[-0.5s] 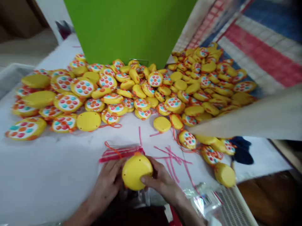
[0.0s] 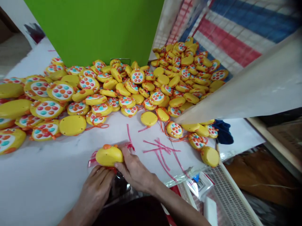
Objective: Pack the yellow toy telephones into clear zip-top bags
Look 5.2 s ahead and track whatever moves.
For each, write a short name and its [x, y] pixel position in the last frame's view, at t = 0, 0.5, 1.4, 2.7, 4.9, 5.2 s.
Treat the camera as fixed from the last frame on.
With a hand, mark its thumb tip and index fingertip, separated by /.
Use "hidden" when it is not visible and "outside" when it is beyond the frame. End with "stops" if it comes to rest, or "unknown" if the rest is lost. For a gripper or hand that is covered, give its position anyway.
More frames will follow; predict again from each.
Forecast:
yellow toy telephone: [109, 156] [110, 164] [117, 199] [114, 189] hidden hidden
yellow toy telephone: [149, 118] [149, 118] [149, 118] [149, 118] [122, 122] [89, 148]
clear plastic bag with red strip: [116, 182] [111, 192] [112, 201] [107, 186] hidden hidden
left hand: [112, 174]/[118, 174] [93, 166]/[93, 161] [100, 166]/[104, 163] [96, 168]/[99, 171] [87, 148]/[102, 138] [82, 146]/[90, 136]
right hand: [117, 163]/[115, 148] [119, 169]/[116, 151] [111, 175]/[113, 170] [155, 155]/[153, 154] [126, 129]/[119, 116] [119, 147]/[112, 135]

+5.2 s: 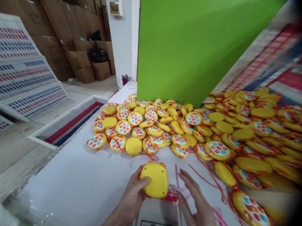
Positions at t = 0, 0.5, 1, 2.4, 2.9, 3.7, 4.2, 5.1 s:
yellow toy telephone: [155, 180] [170, 191] [184, 207] [167, 225] outside outside outside outside
clear plastic bag with red strip: [158, 212] outside outside outside outside outside outside outside
left hand: [152, 176]/[153, 165] [158, 217]/[161, 214] [157, 221]/[163, 217] [152, 197]/[151, 205] [155, 199]/[154, 209] [154, 206]/[159, 217] [151, 203]/[150, 208] [144, 204]/[142, 216]
right hand: [176, 194]/[173, 175] [177, 200]/[176, 188] [188, 218]/[189, 199] outside/[168, 205] outside [164, 198]/[161, 202] unknown

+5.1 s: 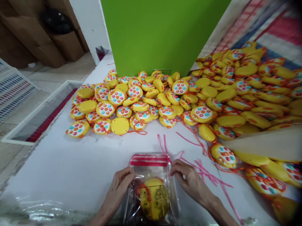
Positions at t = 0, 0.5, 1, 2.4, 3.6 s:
bunch of thin pink strips: [205, 173] [194, 167] [196, 165] [213, 188] [203, 177]
right hand: [178, 170]/[171, 176] [193, 168]/[181, 157] [199, 172]/[191, 159] [214, 200]/[222, 184] [200, 187]/[198, 172]

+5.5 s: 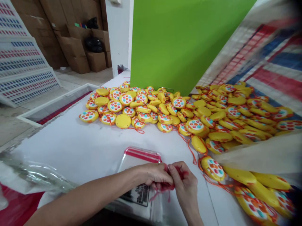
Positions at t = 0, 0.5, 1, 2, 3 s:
bunch of thin pink strips: [165, 185] [163, 184] [148, 167] [100, 170] outside
white and red sack: [21, 204] [21, 204] [21, 204] [21, 204] outside
left hand: [172, 188]/[168, 185] [167, 191]/[161, 189] [135, 170]/[132, 175] [25, 200]/[41, 196] [5, 204]/[12, 217]
right hand: [170, 164]/[170, 170] [165, 161]/[167, 169] [149, 150]/[148, 156] [99, 140]/[112, 156] outside

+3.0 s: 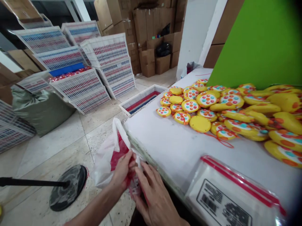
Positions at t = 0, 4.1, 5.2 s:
left hand: [134, 149]/[134, 159] [118, 160]/[118, 159] unknown
right hand: [140, 192]/[136, 169] [144, 171]/[142, 165] [278, 207]/[268, 191]

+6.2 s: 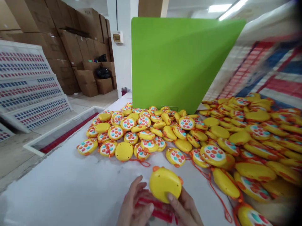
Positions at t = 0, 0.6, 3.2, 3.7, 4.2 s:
yellow toy telephone: [166, 185] [161, 212] hidden hidden outside
clear plastic bag with red strip: [156, 213] hidden hidden hidden outside
left hand: [150, 203]/[145, 179] [153, 215]/[151, 195] unknown
right hand: [170, 191]/[164, 179] [162, 217]/[160, 196] unknown

